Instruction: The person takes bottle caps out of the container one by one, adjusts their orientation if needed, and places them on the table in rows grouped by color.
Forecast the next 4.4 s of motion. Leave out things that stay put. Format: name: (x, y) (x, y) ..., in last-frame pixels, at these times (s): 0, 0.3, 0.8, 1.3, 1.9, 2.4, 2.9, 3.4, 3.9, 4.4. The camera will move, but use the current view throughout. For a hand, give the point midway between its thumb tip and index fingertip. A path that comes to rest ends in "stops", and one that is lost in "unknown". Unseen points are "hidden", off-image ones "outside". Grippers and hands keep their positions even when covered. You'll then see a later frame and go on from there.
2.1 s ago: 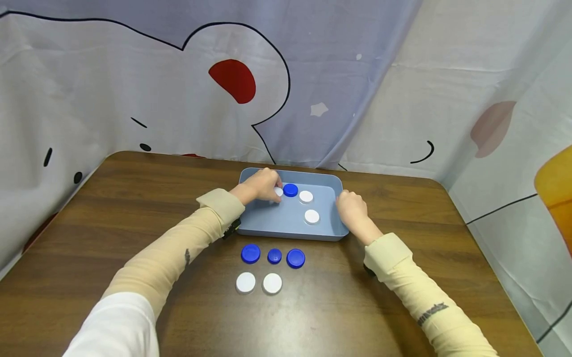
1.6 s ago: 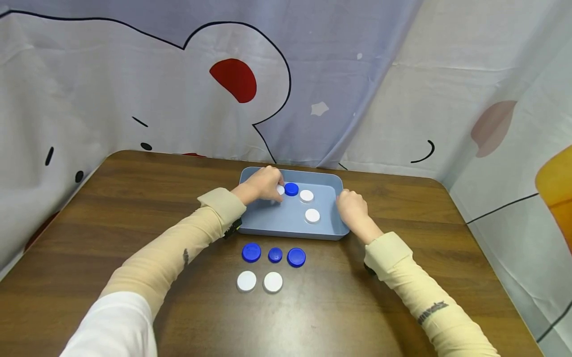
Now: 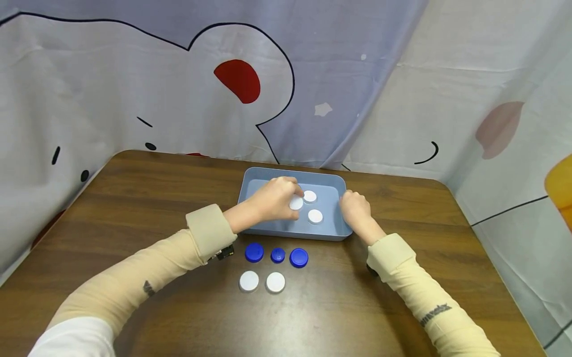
white bottle cap: hidden (302, 216) (303, 239) (305, 260) (304, 282) (304, 287) stops

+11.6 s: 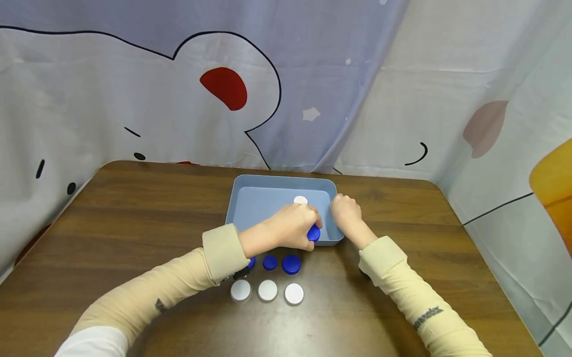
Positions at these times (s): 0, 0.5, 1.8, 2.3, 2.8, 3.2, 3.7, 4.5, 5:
blue bottle cap: (314, 233) (318, 249) (319, 270) (318, 269) stops
left hand: (312, 234) (316, 251) (315, 271) (314, 271) (316, 267) (313, 259) (311, 240) (302, 200) (303, 200)

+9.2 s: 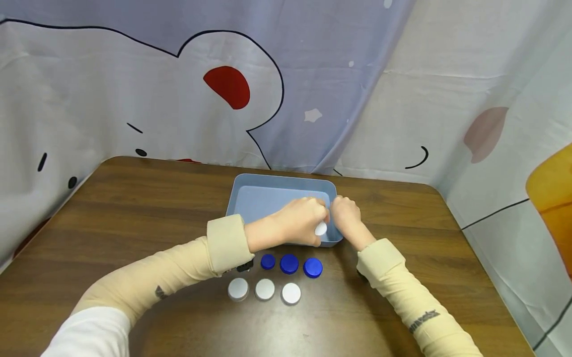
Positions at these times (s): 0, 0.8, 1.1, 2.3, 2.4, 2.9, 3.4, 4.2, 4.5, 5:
white bottle cap: hidden (321, 277) (322, 290) (319, 302) (319, 302) stops

